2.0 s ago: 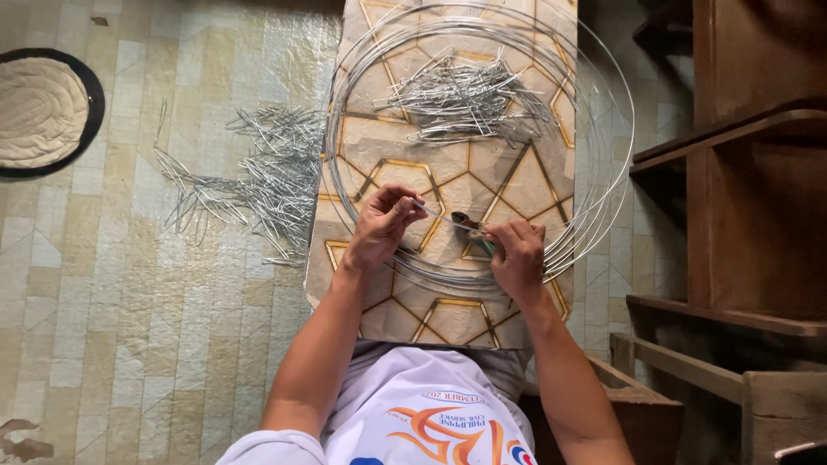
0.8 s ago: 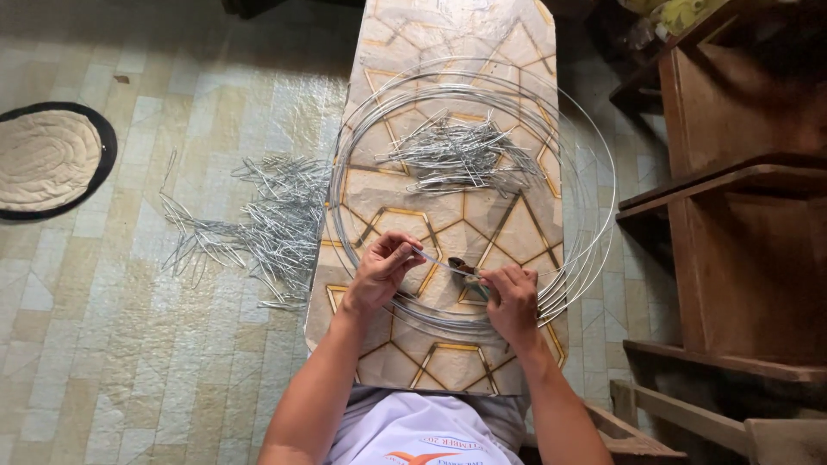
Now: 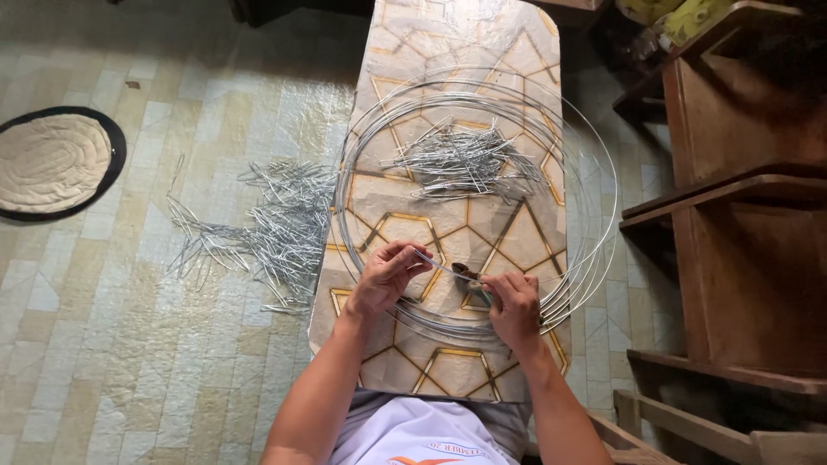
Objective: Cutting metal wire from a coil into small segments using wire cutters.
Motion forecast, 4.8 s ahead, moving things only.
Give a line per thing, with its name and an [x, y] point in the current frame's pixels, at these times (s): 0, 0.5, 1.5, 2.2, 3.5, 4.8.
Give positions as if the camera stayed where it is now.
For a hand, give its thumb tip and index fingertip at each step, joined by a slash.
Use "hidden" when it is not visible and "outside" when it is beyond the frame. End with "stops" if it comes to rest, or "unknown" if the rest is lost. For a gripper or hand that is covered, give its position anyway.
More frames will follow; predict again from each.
small bunch of cut wire segments: [425, 258] [423, 258] [422, 259] [437, 261] [428, 270] [407, 272]
left hand: [410, 249]/[422, 245] [408, 251]/[424, 246] [411, 252]/[422, 248] [433, 260]/[439, 242] [383, 241]/[409, 266] [455, 288]/[458, 288]
right hand: [483, 284]/[480, 282] [482, 285]/[478, 282] [484, 286]/[481, 285] [485, 281]/[483, 282] [462, 284]/[463, 284] [465, 289]/[465, 287]

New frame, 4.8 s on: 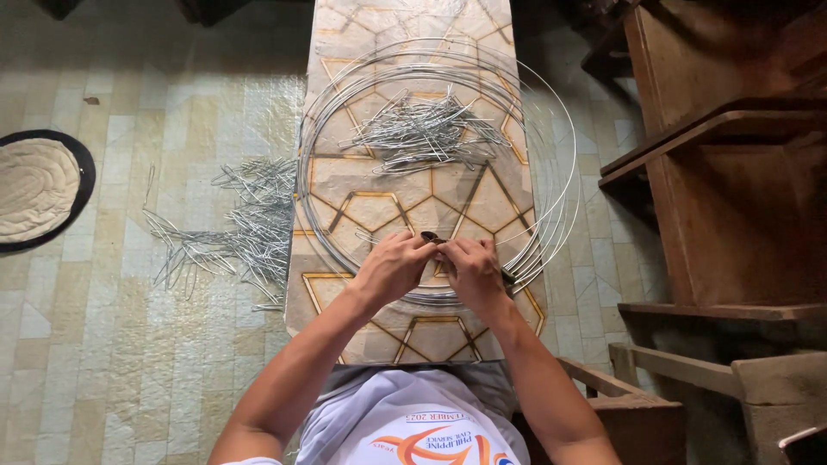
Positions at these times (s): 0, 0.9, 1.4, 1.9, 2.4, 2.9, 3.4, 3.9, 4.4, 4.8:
green-handled wire cutters: [439, 243] [453, 260] [461, 300] [458, 288] [459, 287] [456, 283] [457, 277] [464, 256] stops
small bunch of cut wire segments: [377, 247] [362, 235] [357, 233] [363, 236] [363, 236] [362, 241] [363, 246] [354, 236] [355, 231] [351, 207]
left hand: [427, 257]/[429, 256] [423, 249]/[416, 250] [424, 252]/[416, 251] [431, 255]/[423, 254] [432, 255]/[424, 254] [426, 259]/[420, 262] [426, 257]/[421, 260] [416, 247]/[412, 249] [411, 253]/[410, 257] [346, 216]/[341, 218]
right hand: [437, 257]/[437, 254] [452, 277]/[466, 262] [471, 309]/[464, 312] [469, 296]/[463, 301] [467, 298]/[463, 301] [461, 301]/[464, 305] [460, 298]/[468, 300] [474, 277]/[482, 268] [444, 260]/[447, 255] [467, 247]/[466, 246]

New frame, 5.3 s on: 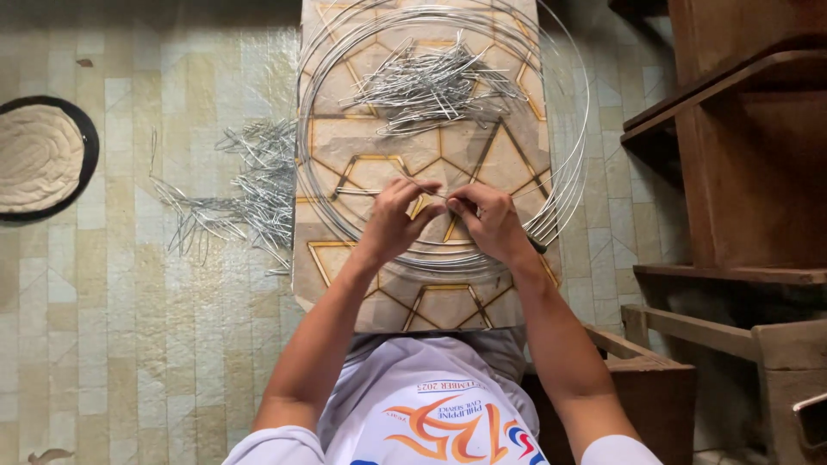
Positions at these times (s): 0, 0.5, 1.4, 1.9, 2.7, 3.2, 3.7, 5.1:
green-handled wire cutters: [532, 242] hidden hidden hidden hidden hidden [462, 212] [486, 161]
coil of silver wire: [439, 142] [429, 133] [423, 139] [427, 139] [428, 141] [433, 140] [431, 134] [436, 133]
left hand: [444, 207]/[443, 188] [436, 200]/[435, 194] [432, 204]/[435, 200] [431, 202]/[431, 200] [430, 203]/[431, 204] [426, 214]/[434, 200] [433, 192]/[437, 189] [436, 210]/[446, 200]
right hand: [450, 201]/[446, 199] [442, 199]/[436, 198] [436, 207]/[428, 209] [436, 201]/[432, 207] [436, 205]/[428, 207] [440, 206]/[440, 220] [460, 197]/[465, 189] [430, 208]/[459, 198]

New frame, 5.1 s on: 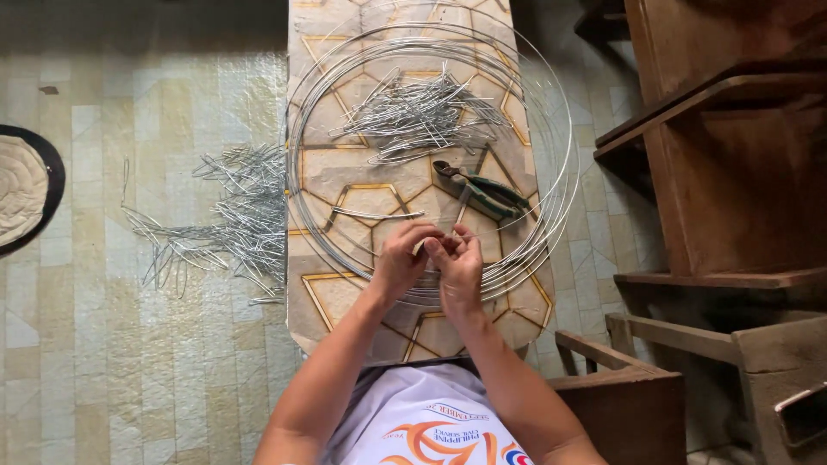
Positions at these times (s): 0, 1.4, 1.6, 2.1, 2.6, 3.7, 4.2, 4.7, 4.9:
right hand: [428, 239]/[455, 226] [452, 236]/[456, 237] [453, 237]/[455, 240] [455, 236]/[460, 239] [454, 238]/[461, 240] [471, 226]/[470, 236] [479, 226]/[475, 233] [490, 222]/[488, 230] [492, 221]/[489, 228]

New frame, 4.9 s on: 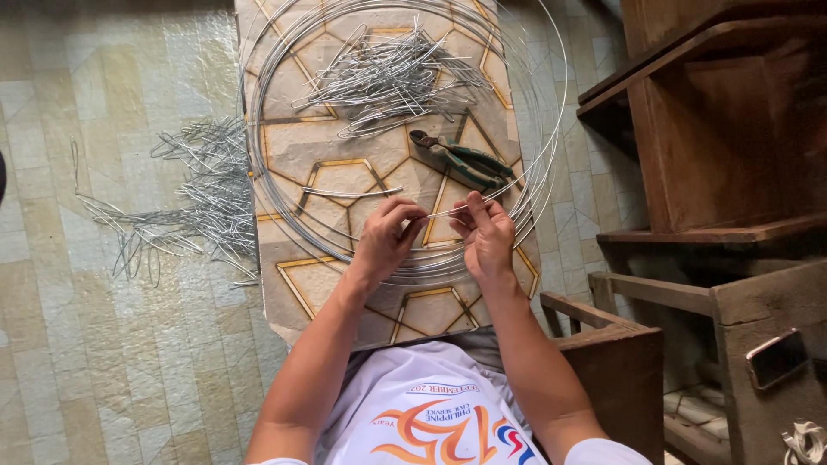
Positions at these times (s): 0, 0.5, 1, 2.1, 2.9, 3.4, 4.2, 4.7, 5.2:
left hand: [428, 218]/[430, 214] [427, 222]/[429, 217] [424, 222]/[428, 221] [427, 224]/[428, 223] [423, 233]/[426, 232] [427, 235]/[430, 231] [380, 198]/[384, 195] [359, 185]/[361, 179] [348, 195]/[349, 189]
right hand: [475, 193]/[473, 201] [435, 209]/[437, 210] [433, 211]/[436, 212] [434, 206]/[440, 206] [432, 202]/[438, 203] [428, 197]/[436, 197] [450, 210]/[462, 181] [421, 237]/[422, 225] [401, 231]/[398, 222]

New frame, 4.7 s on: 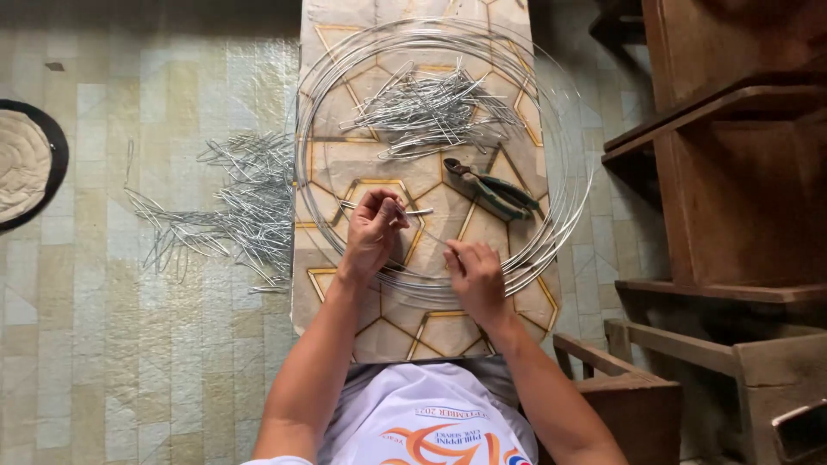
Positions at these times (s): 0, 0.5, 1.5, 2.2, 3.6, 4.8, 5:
coil of silver wire: [439, 163] [442, 167] [444, 184] [445, 180] [434, 185] [438, 181] [438, 178]
left hand: [391, 200]/[393, 195] [380, 207]/[381, 202] [403, 222]/[399, 216] [407, 219]/[402, 215] [410, 223]/[404, 221] [415, 228]/[410, 227] [416, 228]/[412, 229]
right hand: [443, 254]/[445, 243] [426, 246]/[424, 238] [435, 245]/[438, 242] [438, 246]/[433, 232] [417, 240]/[411, 237] [424, 244]/[422, 229] [427, 242]/[420, 232]

